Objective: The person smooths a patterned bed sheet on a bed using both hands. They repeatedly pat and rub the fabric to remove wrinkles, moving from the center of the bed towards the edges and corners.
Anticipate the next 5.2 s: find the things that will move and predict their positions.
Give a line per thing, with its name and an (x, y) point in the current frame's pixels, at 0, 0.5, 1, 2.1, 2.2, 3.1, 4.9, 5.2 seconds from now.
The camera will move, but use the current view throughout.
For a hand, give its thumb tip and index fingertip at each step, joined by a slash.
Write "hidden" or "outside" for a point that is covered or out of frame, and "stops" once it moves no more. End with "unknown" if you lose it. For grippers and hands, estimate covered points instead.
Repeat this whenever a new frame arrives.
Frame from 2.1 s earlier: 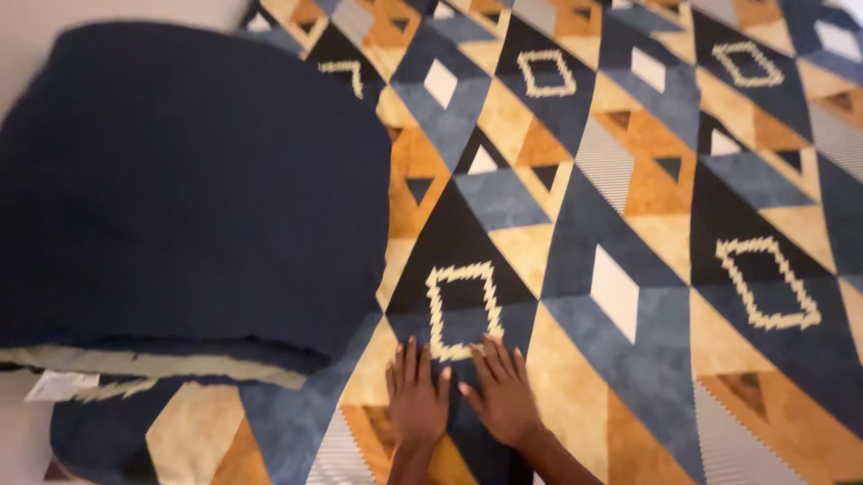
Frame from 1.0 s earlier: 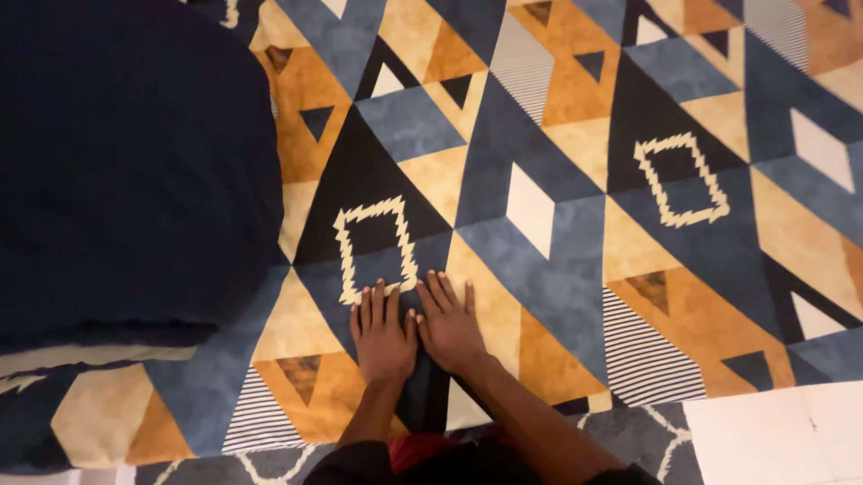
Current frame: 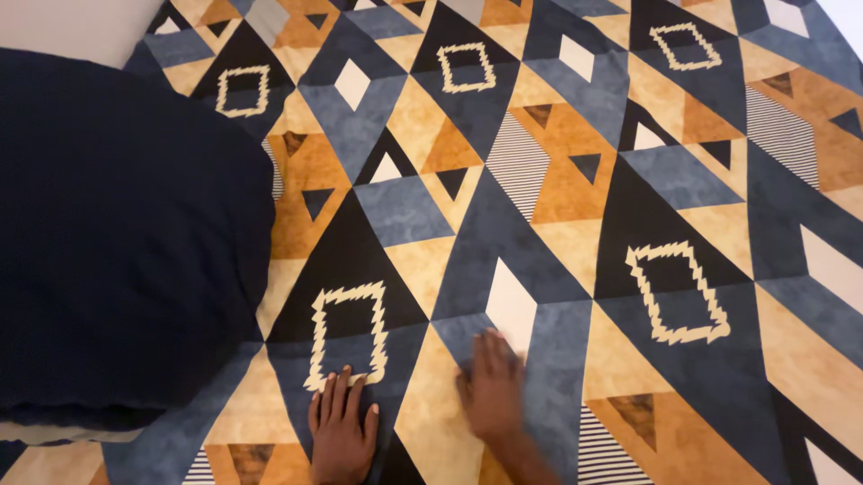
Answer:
left hand: (373, 405)/(359, 376) (373, 402)/(360, 372) (372, 383)/(349, 354) (381, 393)/(362, 363) (383, 393)/(365, 365) (442, 342)/(433, 325) unknown
right hand: (455, 372)/(477, 336) (474, 383)/(495, 345) (392, 416)/(405, 373) (403, 388)/(423, 345) (402, 390)/(415, 349) (592, 345)/(616, 320) (508, 340)/(527, 307) (515, 353)/(533, 317)

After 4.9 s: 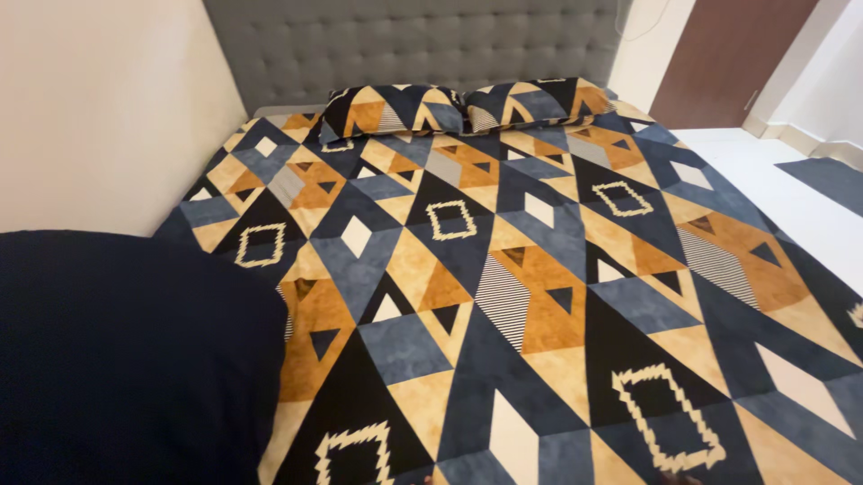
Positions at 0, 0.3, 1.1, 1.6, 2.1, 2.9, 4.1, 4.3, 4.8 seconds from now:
right hand: (527, 473)/(542, 435) outside/(549, 445) outside/(604, 460) outside/(608, 473) outside/(585, 482) outside/(620, 468) outside (731, 479)/(746, 447) outside

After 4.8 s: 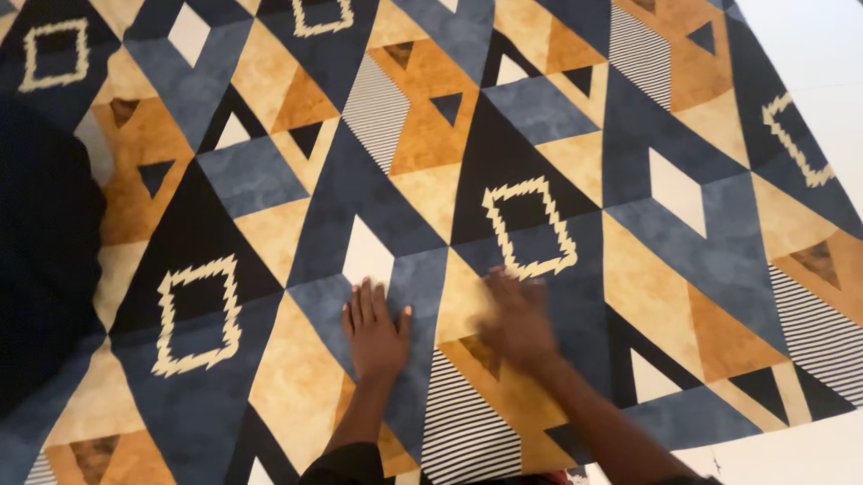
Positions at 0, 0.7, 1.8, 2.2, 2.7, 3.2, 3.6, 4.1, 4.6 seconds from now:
left hand: (407, 309)/(376, 284) (401, 319)/(373, 290) (403, 329)/(389, 302) (440, 338)/(427, 312) (483, 321)/(453, 290) (487, 325)/(457, 294) (477, 320)/(453, 289) (358, 292)/(328, 271) (341, 295)/(317, 275)
right hand: (480, 322)/(491, 285) (514, 322)/(532, 293) (499, 330)/(523, 298) (480, 346)/(491, 310) (509, 309)/(517, 270) (572, 320)/(584, 284) (659, 315)/(695, 289) (562, 324)/(581, 291) (360, 295)/(357, 258)

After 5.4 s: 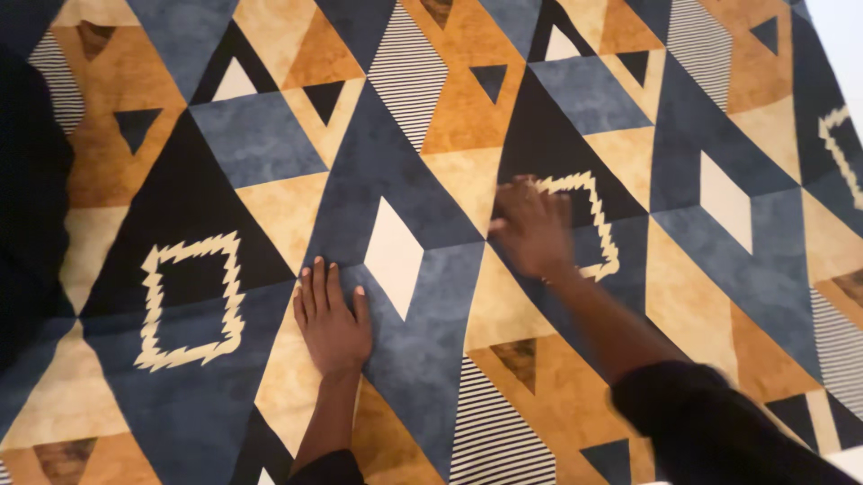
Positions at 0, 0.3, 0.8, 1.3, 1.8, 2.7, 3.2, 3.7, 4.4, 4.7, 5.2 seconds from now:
left hand: (357, 289)/(331, 265) (369, 285)/(341, 262) (490, 225)/(460, 197) (520, 216)/(492, 189) (520, 214)/(493, 188) (501, 272)/(484, 244) (470, 278)/(450, 252) (484, 289)/(469, 264) (593, 342)/(568, 313) (606, 349)/(578, 320) (607, 352)/(579, 324)
right hand: (492, 231)/(501, 195) (555, 215)/(582, 187) (642, 203)/(662, 175) (643, 204)/(655, 167) (671, 195)/(695, 171) (535, 254)/(547, 217) (600, 225)/(637, 205) (675, 272)/(702, 253) (758, 310)/(795, 291) (662, 347)/(674, 305) (622, 325)/(634, 289)

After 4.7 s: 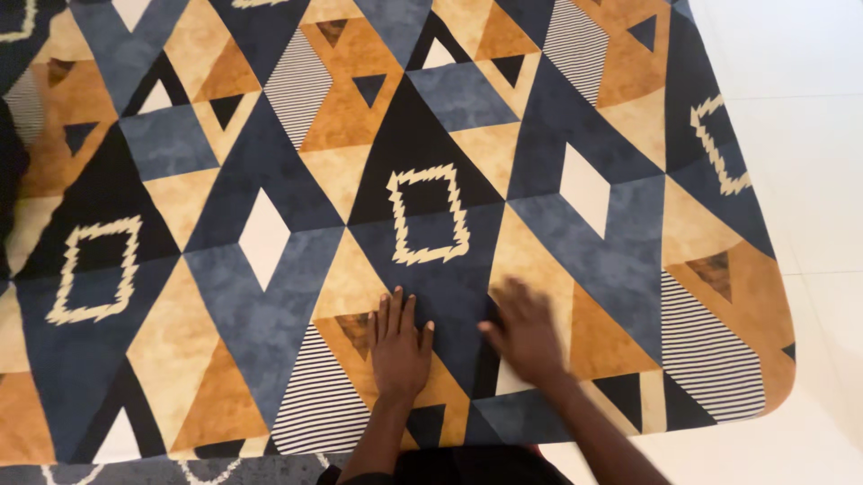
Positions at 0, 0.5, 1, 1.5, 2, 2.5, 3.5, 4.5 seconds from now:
left hand: (429, 323)/(409, 297) (430, 326)/(410, 300) (423, 319)/(404, 296) (418, 321)/(402, 295) (416, 324)/(404, 300) (408, 322)/(398, 298) (399, 321)/(387, 293) (400, 326)/(385, 299)
right hand: (486, 324)/(501, 285) (457, 304)/(471, 272) (486, 303)/(503, 273) (551, 297)/(587, 276) (504, 313)/(530, 282) (470, 304)/(493, 272) (411, 323)/(419, 286) (505, 298)/(528, 273)

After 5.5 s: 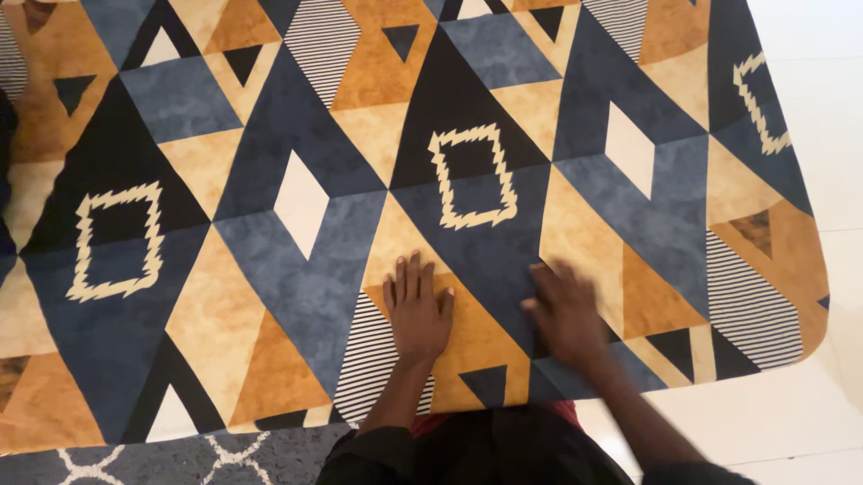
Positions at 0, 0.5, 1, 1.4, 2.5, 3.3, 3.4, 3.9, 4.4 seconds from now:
left hand: (448, 289)/(428, 262) (525, 302)/(504, 273) (596, 293)/(579, 261) (621, 285)/(606, 252) (607, 265)/(594, 226) (602, 257)/(588, 216) (605, 257)/(589, 215) (604, 254)/(589, 221) (411, 249)/(400, 222)
right hand: (531, 303)/(544, 269) (557, 312)/(573, 274) (672, 291)/(696, 259) (745, 282)/(788, 270) (774, 231)/(828, 218) (642, 172)/(650, 139) (661, 167)/(665, 136) (625, 159)/(652, 130) (642, 173)/(673, 149)

